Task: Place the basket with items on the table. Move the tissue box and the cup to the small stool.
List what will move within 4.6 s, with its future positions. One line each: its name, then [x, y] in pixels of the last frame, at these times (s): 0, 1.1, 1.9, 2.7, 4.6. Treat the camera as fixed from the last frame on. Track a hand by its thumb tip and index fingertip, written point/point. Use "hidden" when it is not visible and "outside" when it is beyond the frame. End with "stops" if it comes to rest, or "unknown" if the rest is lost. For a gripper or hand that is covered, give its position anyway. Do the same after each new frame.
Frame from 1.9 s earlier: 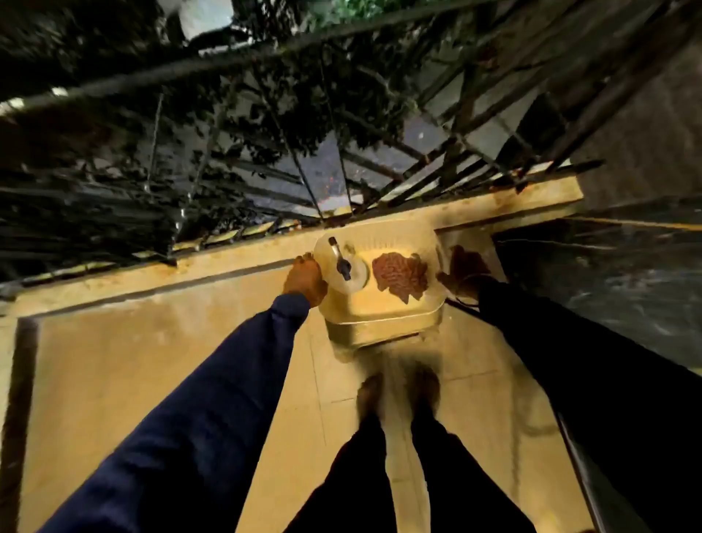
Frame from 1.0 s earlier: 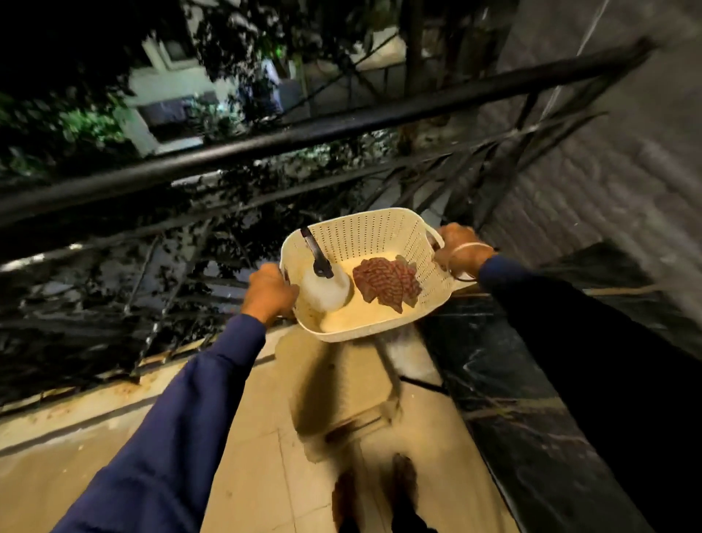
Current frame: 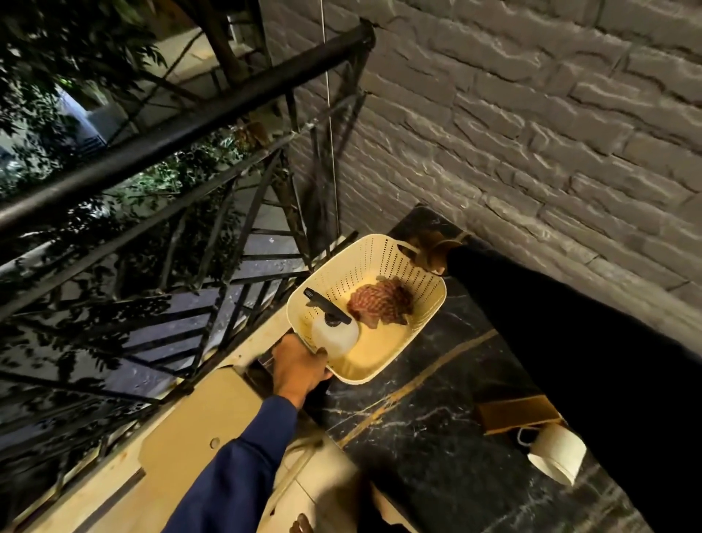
wooden tissue holder: [519, 414] [548, 421] [544, 406] [520, 400] [164, 506]
white tissue paper: [557, 390] [557, 390] [563, 377] [520, 392] [156, 512]
white cup: [557, 454] [557, 454] [557, 454] [557, 454] [248, 477]
left hand: [331, 357]/[326, 345] [552, 440]/[540, 388] [539, 430]/[530, 398] [515, 422]/[504, 394] outside
right hand: [411, 255]/[413, 252] [621, 439]/[616, 436] [584, 389]/[587, 375] [537, 403]/[531, 386] [251, 516]/[243, 433]

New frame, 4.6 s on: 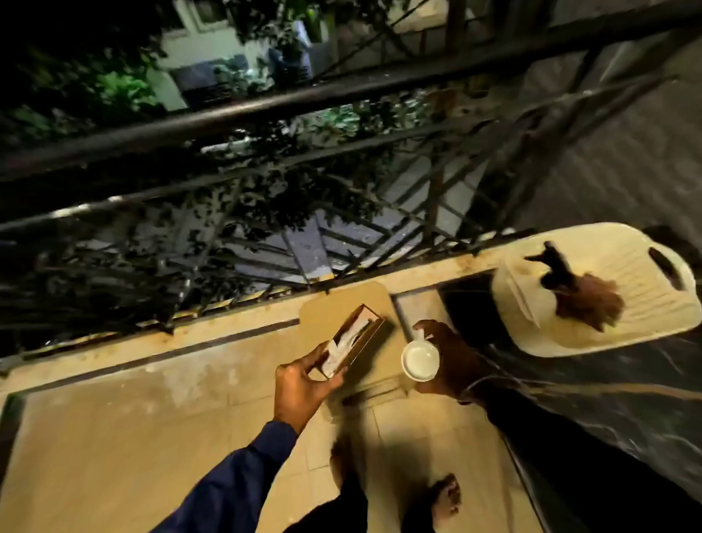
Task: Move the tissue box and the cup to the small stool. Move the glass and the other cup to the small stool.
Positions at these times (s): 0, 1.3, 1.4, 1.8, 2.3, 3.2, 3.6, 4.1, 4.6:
wooden tissue holder: [352, 342] [319, 308] stops
white tissue paper: [347, 342] [318, 307] stops
white cup: [420, 359] [355, 296] stops
white cup: outside outside outside outside outside outside outside outside [499, 358]
small clear glass: outside outside outside outside outside outside outside outside [467, 316]
left hand: [346, 375]/[331, 350] [334, 315]/[315, 316] [335, 317]/[315, 316] [331, 319]/[298, 314] [526, 347]/[538, 292] outside outside outside [473, 344]/[471, 310]
right hand: [413, 388]/[420, 328] [341, 306]/[360, 284] [341, 307]/[362, 282] [356, 305]/[373, 296] [544, 342]/[562, 329] outside outside outside [479, 383]/[508, 348]

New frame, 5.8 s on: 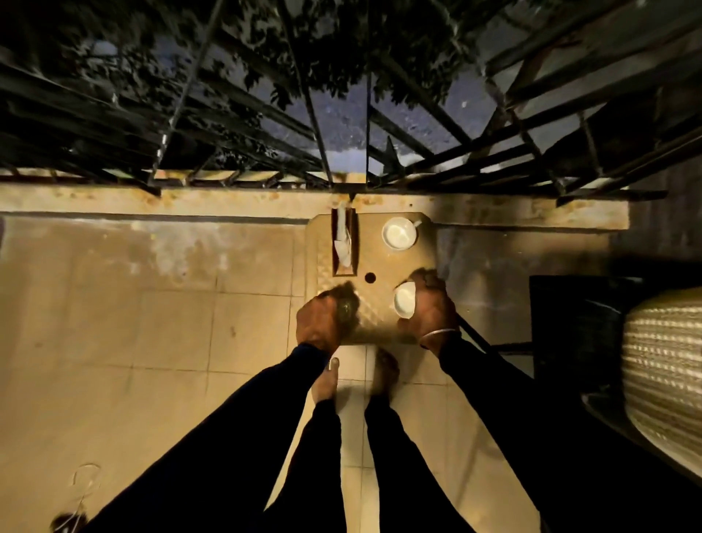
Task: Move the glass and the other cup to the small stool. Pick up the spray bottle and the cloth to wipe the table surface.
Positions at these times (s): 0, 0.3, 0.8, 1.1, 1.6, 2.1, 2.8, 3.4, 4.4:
white cup: [407, 299] [393, 298] [388, 299] [390, 300] [390, 300] [390, 300] hidden hidden hidden
left hand: [361, 316]/[344, 298] [353, 310]/[347, 291] [352, 312]/[346, 290] [369, 315]/[344, 273] [429, 292]/[430, 240] outside outside outside outside
right hand: [395, 324]/[413, 275] [396, 306]/[401, 284] [388, 323]/[399, 284] [369, 323]/[400, 272] [450, 297]/[474, 278] unknown

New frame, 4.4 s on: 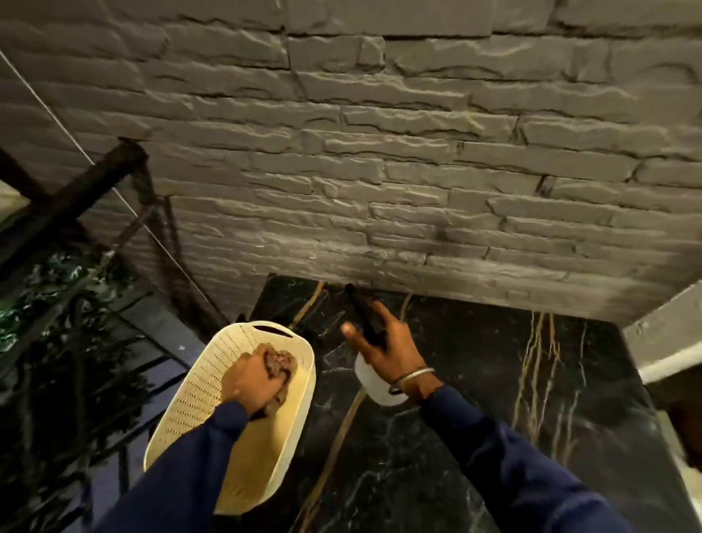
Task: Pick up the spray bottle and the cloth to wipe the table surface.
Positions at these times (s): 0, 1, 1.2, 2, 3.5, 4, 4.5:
white spray bottle with black nozzle: [378, 368] [600, 492] [635, 481] [650, 453] outside outside outside
reddish-brown patterned cloth: [274, 374] [500, 357] [501, 357] [527, 322] [546, 387] [503, 378] [531, 414]
left hand: [284, 369]/[265, 344] [508, 365]/[498, 343] [507, 357]/[491, 341] [537, 318]/[523, 306] [554, 385]/[553, 369] [518, 381]/[508, 371] [544, 424]/[529, 397]
right hand: [346, 327]/[355, 309] [586, 405]/[581, 394] [617, 394]/[597, 387] [633, 373]/[618, 383] [635, 491]/[615, 472] [661, 507]/[625, 487] [687, 532]/[655, 508]

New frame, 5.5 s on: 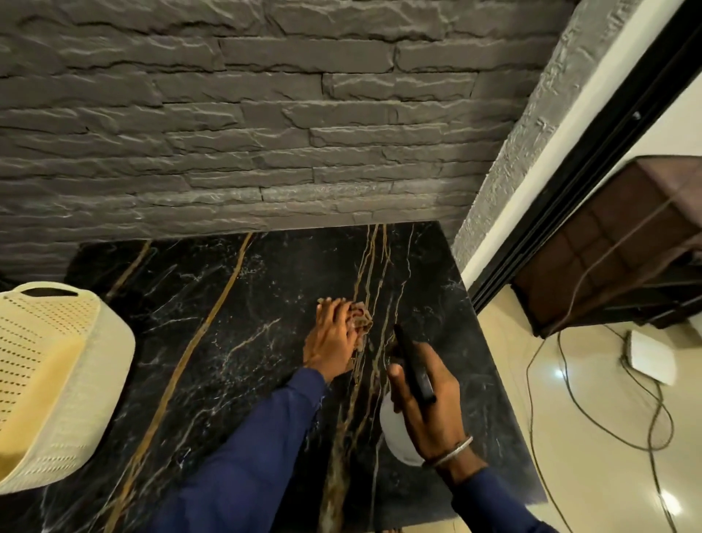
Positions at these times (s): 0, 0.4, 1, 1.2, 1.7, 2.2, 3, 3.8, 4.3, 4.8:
white spray bottle with black nozzle: [406, 418] [379, 461] [432, 470] [470, 472] [490, 513] outside outside outside outside outside
reddish-brown patterned cloth: [351, 321] [307, 315] [362, 297] [430, 307] [422, 321] [248, 392] [483, 399] [401, 428] [472, 444] [236, 483]
left hand: [350, 323]/[346, 302] [301, 313]/[294, 295] [360, 296]/[359, 279] [432, 303]/[432, 286] [424, 319]/[423, 300] [246, 404]/[235, 386] [475, 414]/[488, 384] [417, 461]/[402, 412] [466, 480]/[482, 431] outside/[221, 484]
right hand: [391, 360]/[393, 353] [337, 380]/[351, 381] [416, 373]/[418, 383] [466, 370]/[467, 389] [468, 419]/[456, 407] outside/[340, 532] outside outside outside outside

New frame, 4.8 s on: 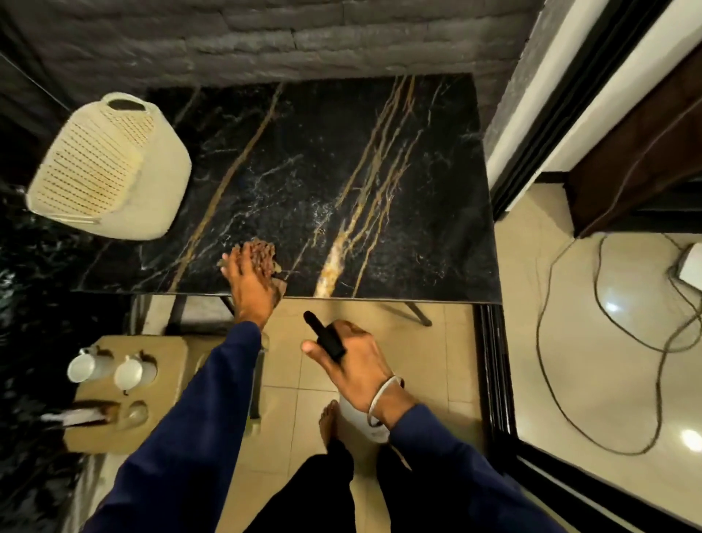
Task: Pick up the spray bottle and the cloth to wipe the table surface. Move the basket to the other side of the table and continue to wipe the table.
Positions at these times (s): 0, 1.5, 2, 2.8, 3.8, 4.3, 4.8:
cream plastic basket: [110, 170] [110, 170] [110, 170] [110, 170] [102, 29] outside [419, 111]
white spray bottle with black nozzle: [360, 404] [330, 153] [356, 125] [312, 125] stops
reddish-brown patterned cloth: [259, 260] [263, 83] [326, 88] [253, 140] stops
left hand: [272, 286]/[245, 247] [269, 96]/[255, 70] [327, 106]/[326, 70] [187, 107]/[182, 94] [26, 54]/outside outside [406, 134]/[368, 114]
right hand: [305, 343]/[326, 346] [291, 67]/[301, 94] [335, 55]/[343, 62] [251, 118]/[265, 133] outside outside [468, 80]/[476, 76]

